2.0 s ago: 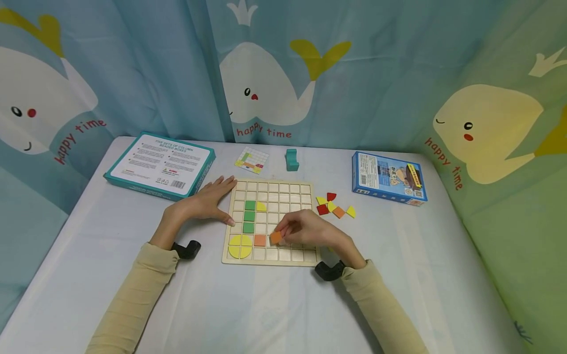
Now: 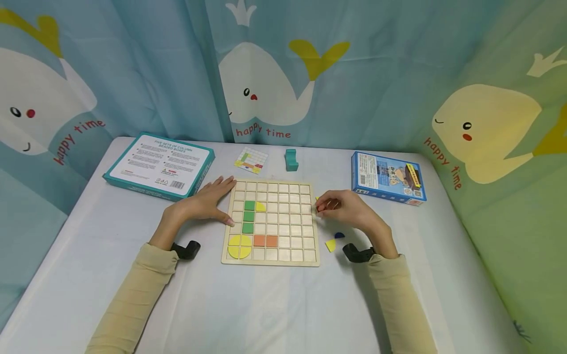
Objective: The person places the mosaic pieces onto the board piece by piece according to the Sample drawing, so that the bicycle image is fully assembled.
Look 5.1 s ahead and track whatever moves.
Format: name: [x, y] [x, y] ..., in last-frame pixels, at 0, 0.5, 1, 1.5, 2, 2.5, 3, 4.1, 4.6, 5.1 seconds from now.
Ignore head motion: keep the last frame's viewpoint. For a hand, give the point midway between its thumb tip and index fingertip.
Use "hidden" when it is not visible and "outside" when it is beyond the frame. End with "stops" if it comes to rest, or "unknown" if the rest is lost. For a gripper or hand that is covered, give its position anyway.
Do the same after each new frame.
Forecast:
orange square tile: [338, 212] [338, 212] [338, 211] [338, 211] [334, 210] [322, 213] [308, 220] [286, 240] stops
right hand: [330, 211] [348, 209] [348, 212] [349, 211] [346, 210] [334, 211] [324, 219] [299, 241] [297, 243] [308, 234]

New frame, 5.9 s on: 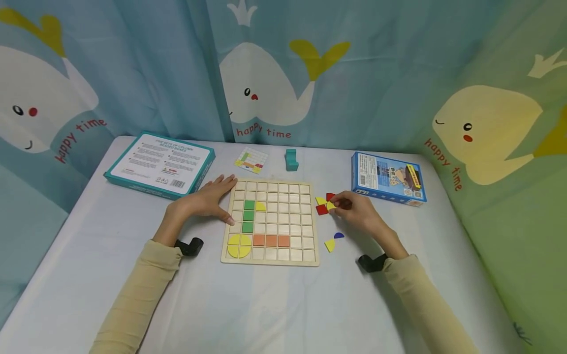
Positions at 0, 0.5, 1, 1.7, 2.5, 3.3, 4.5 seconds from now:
yellow quarter-circle tile: [330, 206] [331, 205] [332, 208] [316, 213] [297, 229] stops
right hand: [344, 208] [343, 208] [346, 208] [329, 211] [309, 227] [306, 230] [330, 235]

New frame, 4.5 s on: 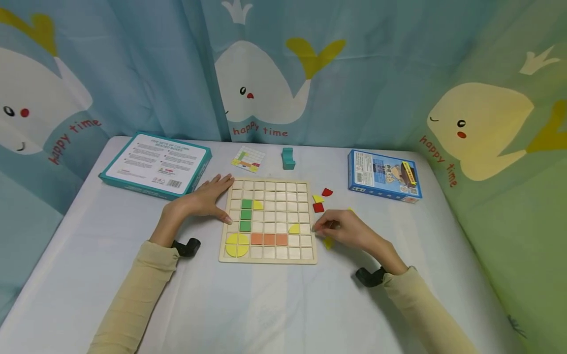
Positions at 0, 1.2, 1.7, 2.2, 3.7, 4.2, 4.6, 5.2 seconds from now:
yellow quarter-circle tile: [294, 229] [294, 229] [294, 229] [294, 229] [294, 229] [295, 229] [295, 228] [310, 230]
yellow quarter-circle tile: [328, 243] [325, 236] [315, 231] [306, 228] [319, 233] stops
right hand: [327, 233] [334, 240] [324, 235] [318, 229] [319, 225] [306, 229] [305, 230] [323, 229]

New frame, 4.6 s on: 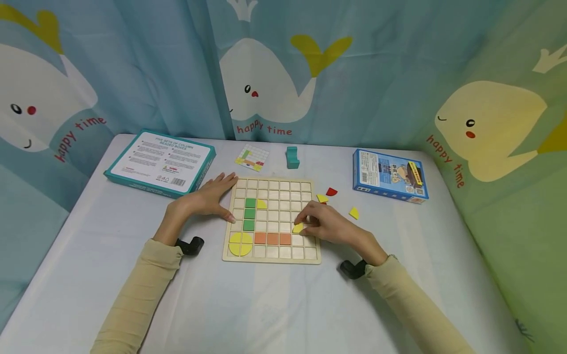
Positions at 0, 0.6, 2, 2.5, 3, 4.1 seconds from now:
yellow quarter-circle tile: [299, 228] [314, 230] [324, 230] stops
red quarter-circle tile: [331, 192] [331, 192] [331, 192] [331, 193] [335, 190] [319, 200]
right hand: [309, 230] [327, 229] [342, 192] [341, 193] [344, 194] [331, 202]

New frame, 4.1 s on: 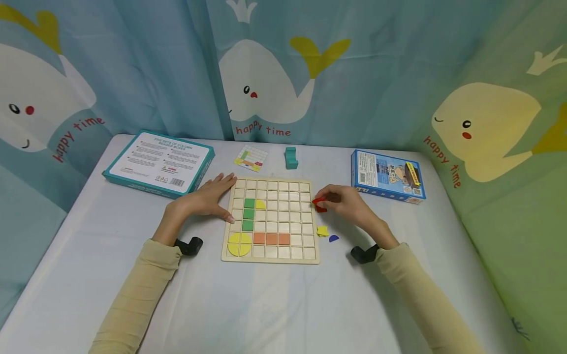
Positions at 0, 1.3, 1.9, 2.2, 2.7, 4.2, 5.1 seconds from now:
red quarter-circle tile: [318, 201] [296, 229] stops
red square tile: [321, 207] hidden hidden hidden [321, 207] [319, 213] [309, 228]
right hand: [329, 202] [307, 227] [311, 221] [324, 216] [336, 210] [333, 212] [322, 226]

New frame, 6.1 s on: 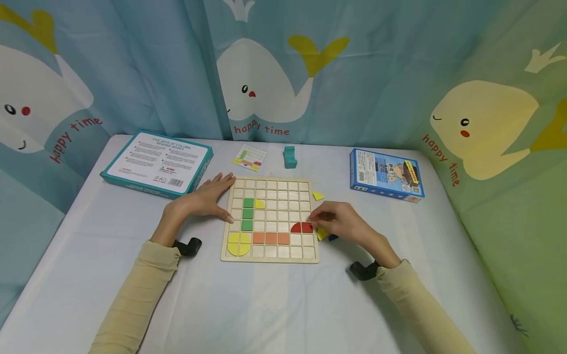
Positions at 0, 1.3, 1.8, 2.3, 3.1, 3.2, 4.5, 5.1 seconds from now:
yellow quarter-circle tile: [322, 232] [321, 224] [312, 227] [299, 236] stops
yellow quarter-circle tile: [321, 236] hidden hidden hidden hidden hidden [320, 224] [321, 225]
right hand: [323, 223] [332, 227] [323, 226] [311, 234] [309, 237] [313, 233] [330, 226] [333, 224]

